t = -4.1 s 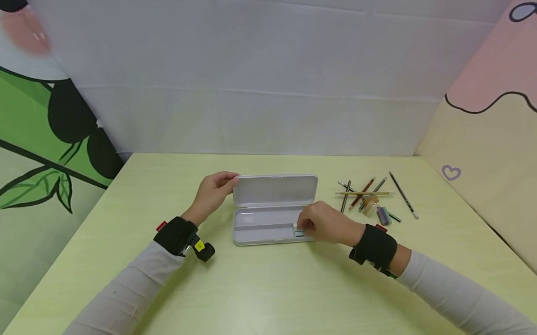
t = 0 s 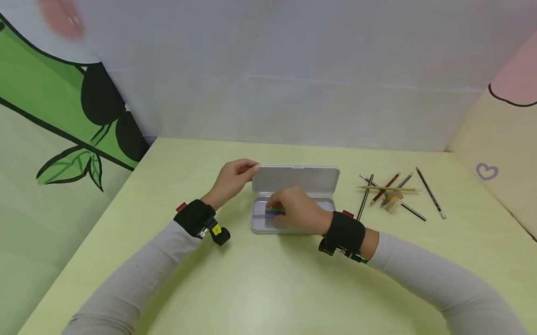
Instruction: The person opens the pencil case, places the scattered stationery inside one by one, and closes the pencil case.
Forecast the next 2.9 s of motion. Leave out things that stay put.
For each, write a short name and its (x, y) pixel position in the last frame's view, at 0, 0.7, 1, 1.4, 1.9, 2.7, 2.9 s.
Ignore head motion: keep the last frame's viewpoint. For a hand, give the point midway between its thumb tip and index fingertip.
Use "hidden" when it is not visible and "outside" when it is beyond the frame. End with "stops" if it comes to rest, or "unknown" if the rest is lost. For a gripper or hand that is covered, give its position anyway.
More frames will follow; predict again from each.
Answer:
purple and green eraser: (274, 212) (259, 219) stops
right hand: (265, 212) (255, 219) stops

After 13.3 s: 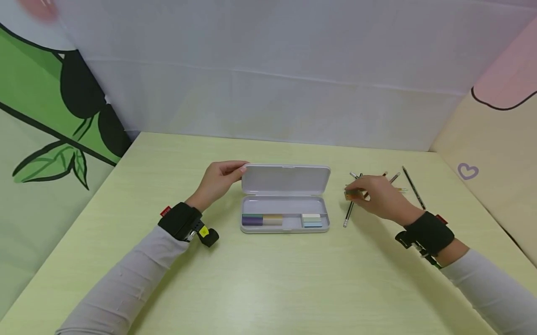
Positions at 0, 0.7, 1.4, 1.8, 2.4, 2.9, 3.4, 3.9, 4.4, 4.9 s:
brown eraser: (354, 195) (331, 198) (303, 207) (293, 213) (290, 218) stops
right hand: (339, 197) (318, 201) (290, 211) (280, 216) (278, 219) (277, 220) (277, 219) (276, 221) (277, 221) (281, 220)

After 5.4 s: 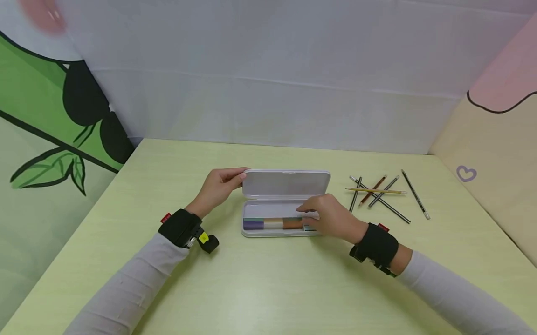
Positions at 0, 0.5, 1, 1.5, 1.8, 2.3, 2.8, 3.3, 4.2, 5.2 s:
dark pencil with white eraser tip: (415, 194) (415, 194) (415, 194) (415, 194) (416, 197) (410, 184) (343, 163) (296, 187) (277, 210) (277, 218)
right hand: (293, 217) (331, 200) (386, 183) (407, 199) (411, 200) (401, 186) (343, 175) (301, 193) (283, 212) (283, 215)

